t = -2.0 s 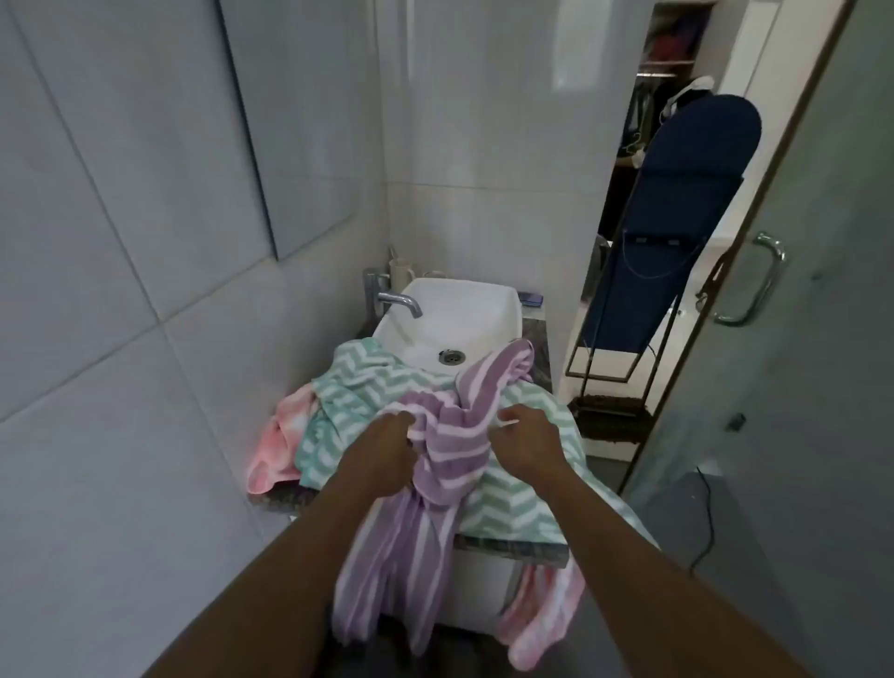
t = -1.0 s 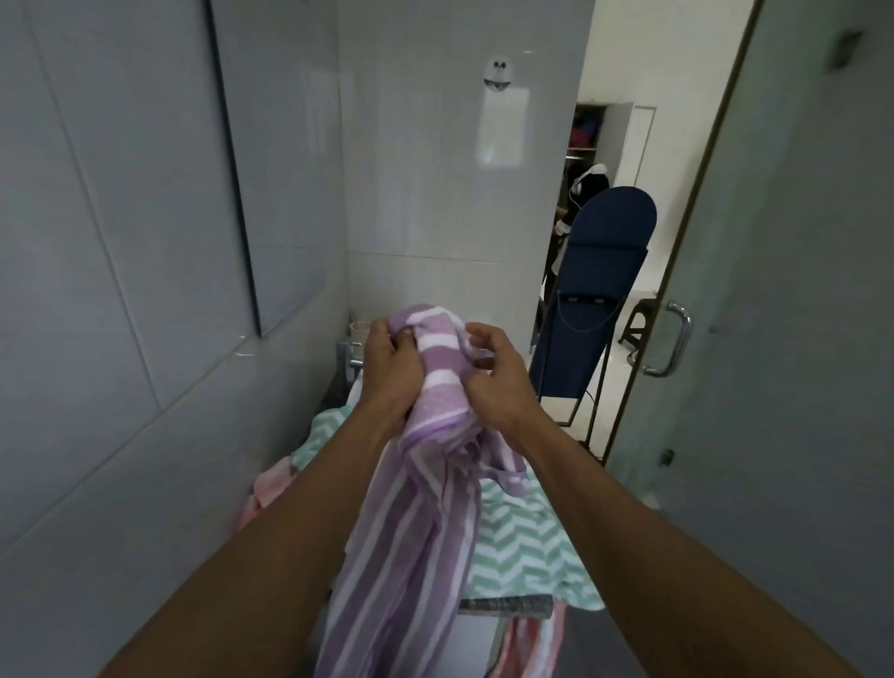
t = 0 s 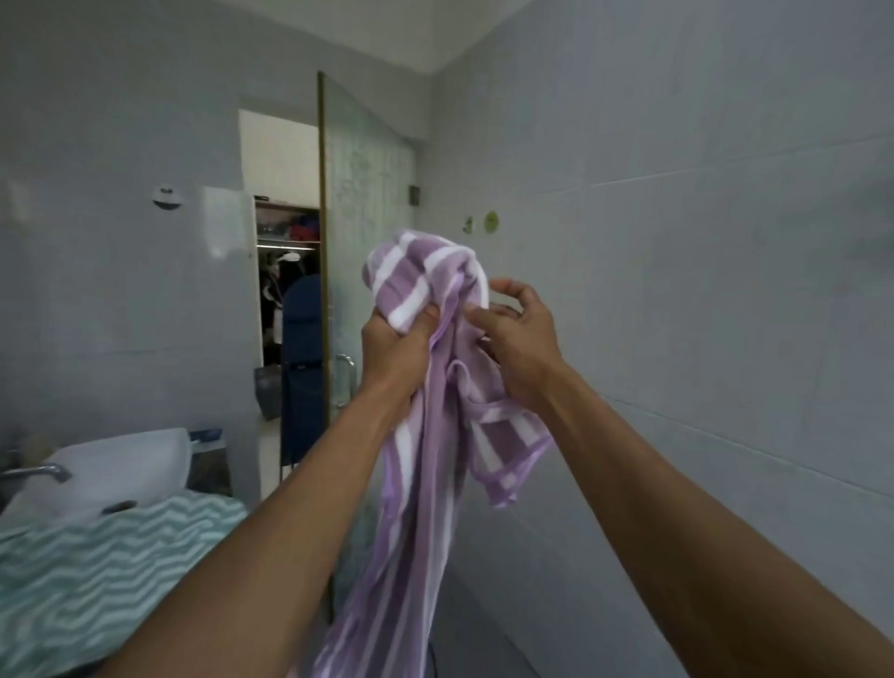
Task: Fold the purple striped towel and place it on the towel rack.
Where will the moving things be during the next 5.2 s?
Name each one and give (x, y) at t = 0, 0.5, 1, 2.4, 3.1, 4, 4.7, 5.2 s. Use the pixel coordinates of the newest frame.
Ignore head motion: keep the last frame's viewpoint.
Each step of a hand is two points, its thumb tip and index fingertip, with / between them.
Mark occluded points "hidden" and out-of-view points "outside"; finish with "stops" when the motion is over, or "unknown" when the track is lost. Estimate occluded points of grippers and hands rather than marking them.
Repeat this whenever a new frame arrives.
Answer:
purple and white striped towel: (433, 433) (834, 556) outside outside outside outside outside outside
left hand: (441, 301)/(427, 299) (800, 340)/(747, 345) outside outside outside (811, 358)/(795, 372) outside outside
right hand: (465, 311)/(483, 292) outside outside outside outside outside outside outside

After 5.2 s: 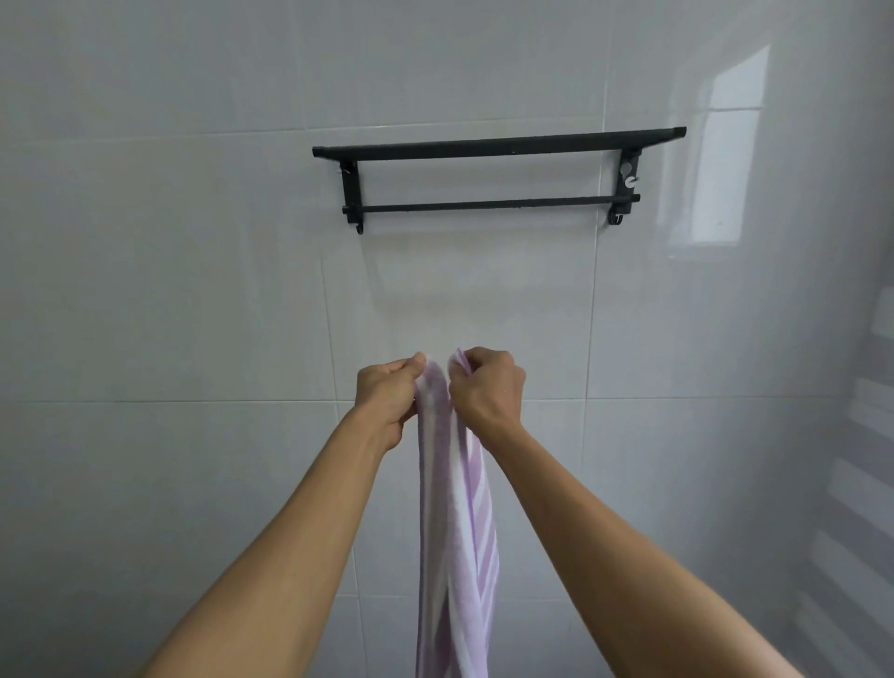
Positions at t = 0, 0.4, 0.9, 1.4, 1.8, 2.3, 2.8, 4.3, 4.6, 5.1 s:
purple and white striped towel: (455, 524) (451, 522) (443, 509) (408, 516) (459, 500) (455, 503) (440, 486) (451, 500) (465, 537) (459, 530)
left hand: (426, 358)/(427, 363) (444, 375)/(447, 369) (402, 347)/(414, 346) (312, 360)/(337, 362) (333, 364)/(331, 356) (322, 334)/(316, 333) (287, 331)/(298, 325) (331, 324)/(339, 348) (357, 402)/(366, 419) (374, 426)/(370, 434)
right hand: (459, 361)/(467, 390) (456, 392)/(428, 389) (428, 390)/(444, 389) (506, 465)/(515, 456) (572, 338)/(564, 333) (565, 308)/(583, 309) (540, 317)/(557, 318) (562, 326)/(546, 350) (558, 384)/(547, 402) (552, 427)/(544, 426)

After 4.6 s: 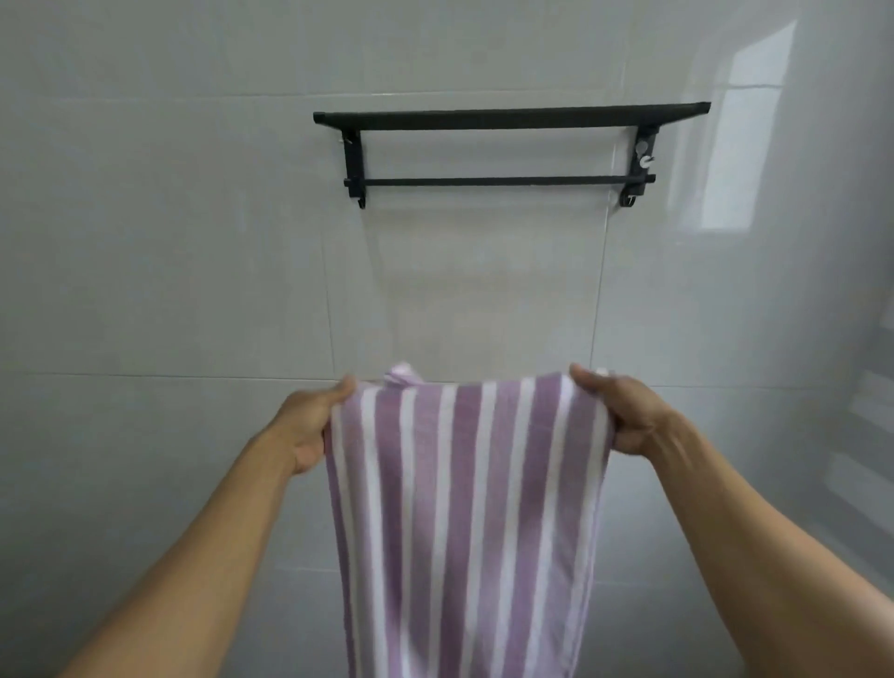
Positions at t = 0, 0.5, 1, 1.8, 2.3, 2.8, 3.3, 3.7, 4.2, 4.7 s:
purple and white striped towel: (465, 520) (460, 514) (443, 508) (469, 520) (467, 548) (455, 550) (454, 537) (443, 541) (444, 536) (457, 549)
left hand: (358, 382)/(367, 399) (375, 407)/(370, 415) (372, 409)/(370, 416) (343, 383)/(360, 379) (353, 397)/(350, 389) (353, 383)/(343, 359) (343, 406)/(343, 375) (321, 381)/(320, 395) (306, 367)/(324, 361) (338, 381)/(339, 395)
right hand: (566, 369)/(553, 387) (558, 412)/(548, 412) (543, 428)/(535, 424) (579, 372)/(567, 379) (591, 382)/(593, 392) (568, 377)/(576, 370) (573, 390)/(572, 368) (565, 395)/(571, 391) (562, 383)/(579, 384) (566, 399)/(568, 417)

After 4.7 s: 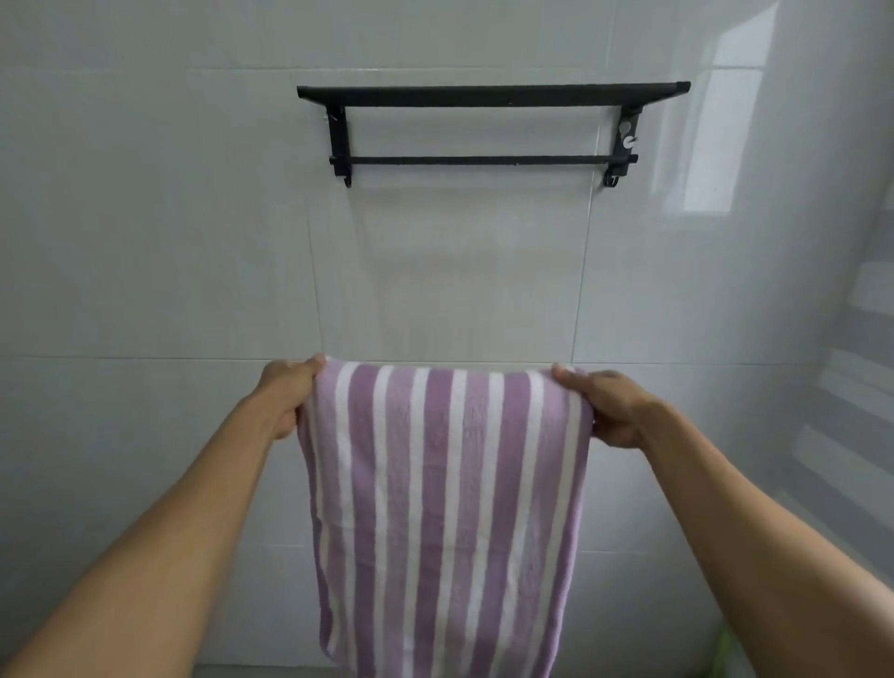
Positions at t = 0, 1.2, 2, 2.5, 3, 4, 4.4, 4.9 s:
purple and white striped towel: (444, 514) (447, 476) (446, 474) (441, 398) (448, 512) (442, 254) (439, 334) (436, 381)
left hand: (327, 357)/(328, 372) (342, 357)/(301, 341) (341, 391)/(348, 365) (345, 317)/(341, 304) (343, 397)/(345, 407) (326, 289)/(315, 263) (290, 288)/(307, 291) (295, 328)/(294, 342)
right hand: (548, 371)/(550, 390) (551, 368)/(549, 372) (569, 398)/(565, 374) (566, 314)/(563, 327) (560, 386)/(538, 406) (574, 296)/(571, 277) (582, 308)/(565, 300) (573, 355)/(592, 358)

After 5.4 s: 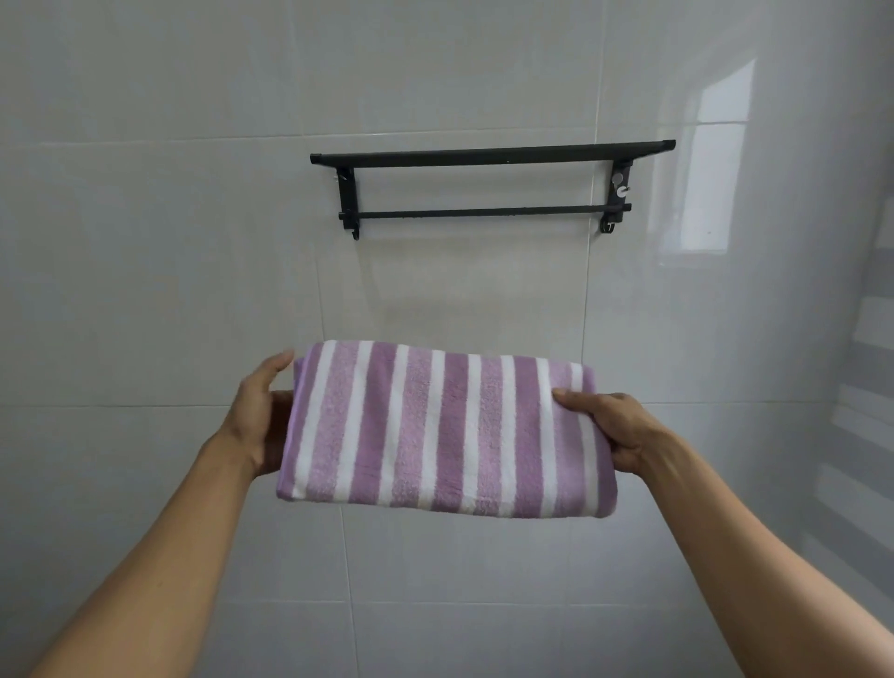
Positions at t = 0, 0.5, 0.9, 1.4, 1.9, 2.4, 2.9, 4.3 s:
purple and white striped towel: (447, 431) (469, 415) (404, 390) (421, 314) (544, 145) (496, 97) (486, 120) (484, 123)
left hand: (316, 357)/(345, 397) (347, 375)/(349, 379) (304, 358)/(316, 345) (352, 310)/(343, 270) (401, 159)/(374, 120) (396, 76)/(376, 49) (411, 116)/(409, 124) (445, 122)/(433, 125)
right hand: (550, 401)/(556, 415) (586, 360)/(586, 381) (572, 372)/(552, 366) (597, 311)/(582, 291) (684, 136)/(667, 113) (617, 80)/(611, 64) (585, 111)/(577, 113) (529, 122)/(542, 115)

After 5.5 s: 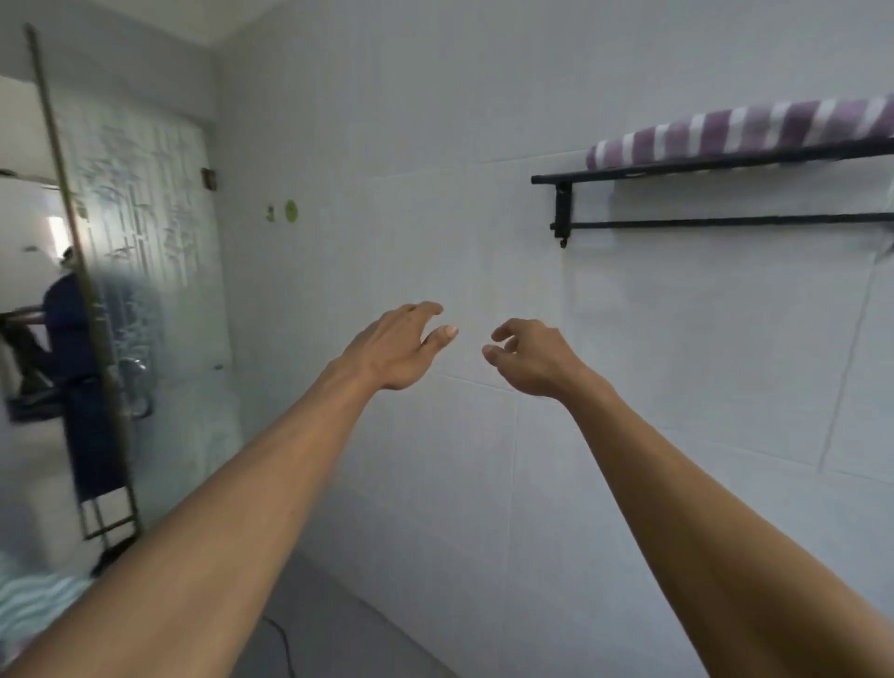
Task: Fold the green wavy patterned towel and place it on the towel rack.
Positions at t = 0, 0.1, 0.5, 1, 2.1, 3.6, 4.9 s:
green and white wavy patterned towel: (31, 604) (31, 604) (31, 604) (31, 604) outside outside (551, 510)
left hand: (453, 325)/(436, 307) (402, 358)/(386, 342) (100, 538)/(87, 554) outside outside outside (498, 356)/(504, 361)
right hand: (484, 346)/(494, 337) (428, 379)/(438, 370) (157, 533)/(170, 525) outside outside outside (514, 358)/(504, 354)

